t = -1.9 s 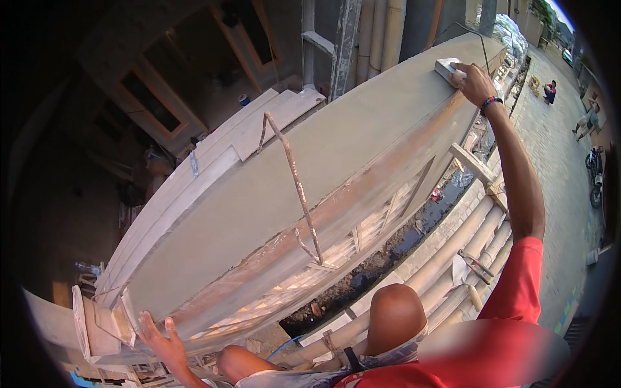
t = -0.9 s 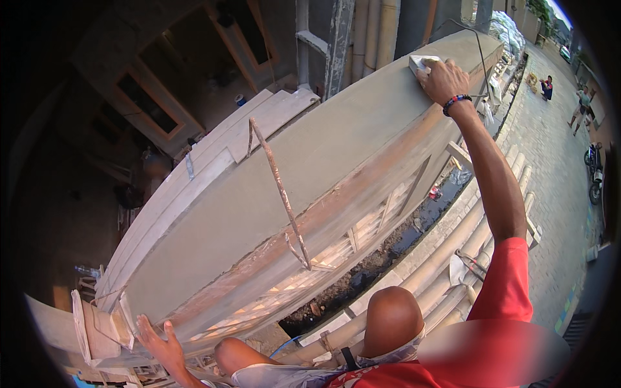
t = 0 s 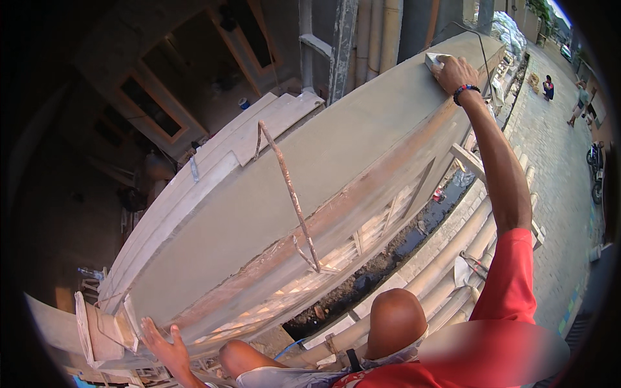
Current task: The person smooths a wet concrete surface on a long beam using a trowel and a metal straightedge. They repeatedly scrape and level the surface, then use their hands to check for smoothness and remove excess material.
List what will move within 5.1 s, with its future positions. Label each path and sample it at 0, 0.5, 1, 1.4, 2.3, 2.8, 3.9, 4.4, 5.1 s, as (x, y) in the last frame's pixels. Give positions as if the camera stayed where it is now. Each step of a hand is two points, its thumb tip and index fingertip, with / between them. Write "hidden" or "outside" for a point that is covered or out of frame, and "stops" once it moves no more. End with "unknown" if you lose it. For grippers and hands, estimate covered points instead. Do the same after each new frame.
small rectangular sponge float with silvery back: (438, 63) (412, 62) (402, 64) (444, 66) (467, 114) (455, 136) (458, 145) (439, 60) (430, 58)
right hand: (436, 67)/(439, 60) (411, 69)/(413, 58) (411, 72)/(412, 61) (445, 69)/(447, 57) (482, 123)/(476, 105) (468, 143)/(465, 125) (465, 155)/(470, 134) (439, 62)/(447, 51) (432, 62)/(436, 55)

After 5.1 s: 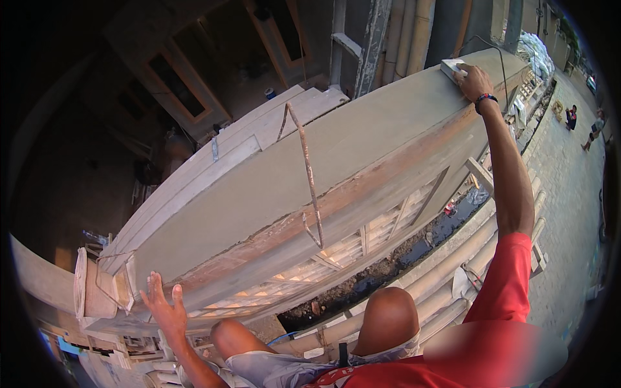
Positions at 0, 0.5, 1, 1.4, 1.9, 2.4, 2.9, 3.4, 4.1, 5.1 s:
small rectangular sponge float with silvery back: (453, 69) (465, 77) (473, 79) (467, 81) (452, 98) (455, 83) (459, 99) (444, 90) (471, 83) (463, 65)
left hand: (176, 288)/(155, 275) (176, 288)/(155, 275) (175, 289)/(155, 275) (173, 288)/(153, 273) (200, 288)/(173, 260) (242, 297)/(222, 264) (275, 307)/(265, 289) (298, 312)/(293, 292) (302, 319)/(296, 301) (326, 331)/(325, 313)
right hand: (455, 72)/(460, 66) (468, 82)/(471, 74) (469, 84)/(472, 76) (467, 85)/(472, 75) (457, 108)/(456, 96) (460, 94)/(459, 82) (457, 107)/(456, 94) (448, 101)/(446, 86) (473, 89)/(474, 80) (460, 68)/(463, 62)

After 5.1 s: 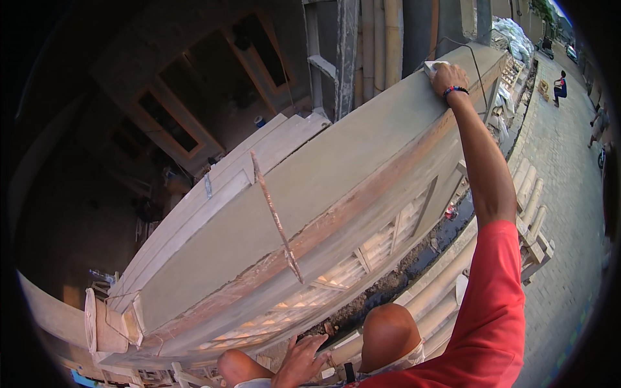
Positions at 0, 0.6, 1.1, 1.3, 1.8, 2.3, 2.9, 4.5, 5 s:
small rectangular sponge float with silvery back: (436, 70) (397, 83) (425, 103) (418, 100) (484, 246) (464, 271) (449, 285) (429, 231) (435, 219)
left hand: (327, 354)/(325, 337) (337, 352)/(333, 336) (337, 352)/(334, 334) (354, 347)/(356, 329) (451, 176)/(435, 135) (432, 133)/(409, 104) (433, 120)/(428, 93) (250, 328)/(213, 326) (240, 315)/(198, 314)
right hand: (433, 73)/(436, 67) (403, 90)/(401, 79) (430, 113)/(429, 100) (423, 108)/(419, 94) (490, 255)/(492, 240) (466, 278)/(470, 263) (452, 293)/(455, 279) (446, 247)/(443, 228) (455, 244)/(452, 221)

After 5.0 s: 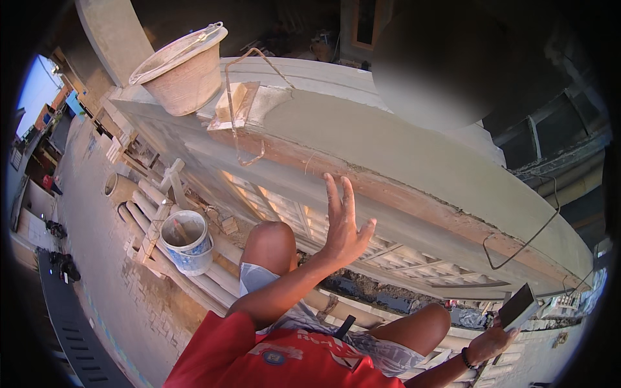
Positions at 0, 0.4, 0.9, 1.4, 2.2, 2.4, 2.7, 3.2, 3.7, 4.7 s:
small rectangular sponge float with silvery back: (518, 307) (510, 318) (501, 322) (497, 326) (494, 325) (495, 323) (494, 321) (493, 320) (492, 325) (474, 194)
left hand: (372, 218)/(343, 176) (370, 220)/(338, 175) (383, 245)/(384, 206) (450, 217)/(455, 205) (453, 213)/(453, 210) (456, 213)/(456, 210) (459, 211)/(459, 206) (450, 190)/(450, 184) (456, 188)/(455, 183) (345, 194)/(352, 185)
right hand: (515, 331)/(516, 318) (506, 343)/(508, 327) (499, 345)/(503, 327) (494, 347)/(498, 332) (490, 345)/(494, 329) (494, 343)/(494, 328) (493, 339)/(495, 326) (491, 339)/(494, 323) (489, 343)/(492, 327) (467, 212)/(481, 191)

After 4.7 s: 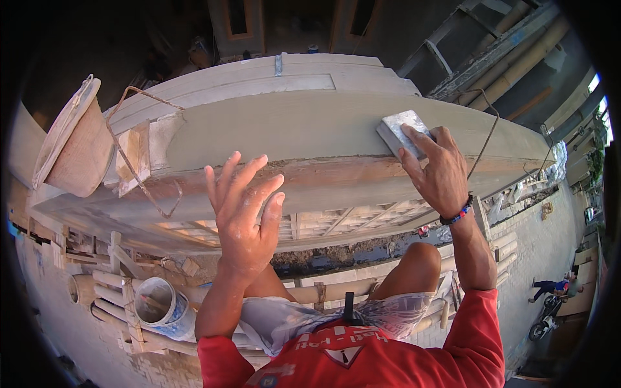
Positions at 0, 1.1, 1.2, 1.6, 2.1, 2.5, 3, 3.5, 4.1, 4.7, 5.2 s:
small rectangular sponge float with silvery back: (406, 135) (410, 149) (417, 139) (387, 134) (454, 169) (364, 140) (413, 141) (337, 141) (314, 140) (370, 138) (494, 234)
left hand: (278, 196)/(281, 183) (297, 221)/(299, 208) (294, 218)/(295, 205) (313, 231)/(316, 221) (332, 254)/(336, 240) (319, 258)/(320, 242) (314, 261)/(315, 247) (311, 267)/(312, 252) (305, 271)/(305, 255) (305, 274)/(306, 259) (347, 265)/(351, 255)
right hand: (405, 155)/(411, 130) (406, 163)/(411, 139) (406, 155)/(413, 131) (388, 158)/(392, 131) (455, 196)/(468, 164) (361, 166)/(367, 134) (412, 162)/(418, 138) (333, 167)/(339, 135) (317, 161)/(320, 128) (371, 161)/(376, 133) (511, 249)/(497, 236)

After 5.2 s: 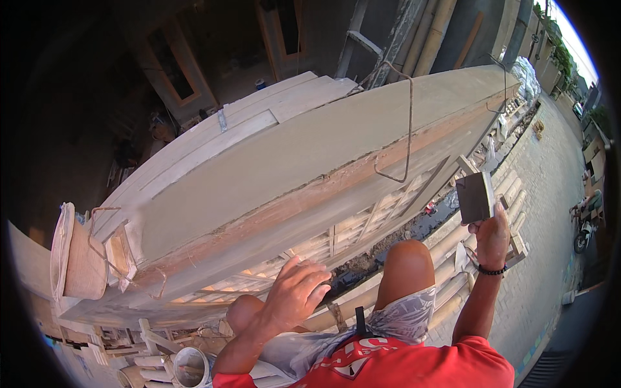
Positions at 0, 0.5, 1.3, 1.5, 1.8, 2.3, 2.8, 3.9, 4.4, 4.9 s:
small rectangular sponge float with silvery back: (475, 197) (460, 208) (458, 212) (458, 212) (460, 212) (454, 211) (453, 210) (479, 220) (439, 308) hidden
left hand: (327, 290)/(328, 279) (361, 276)/(356, 264) (247, 275)/(245, 273) (236, 286)/(213, 274) (239, 279)/(197, 270) (244, 272)/(206, 254) (248, 269)/(207, 250) (237, 272)/(201, 250) (240, 270)/(204, 249) (254, 272)/(214, 250)
right hand: (500, 204)/(480, 197) (481, 212)/(463, 210) (478, 215)/(460, 214) (479, 214)/(460, 214) (480, 214)/(462, 213) (475, 211)/(457, 212) (474, 210)/(452, 208) (489, 227)/(478, 222) (444, 293)/(449, 302) (439, 282)/(447, 286)

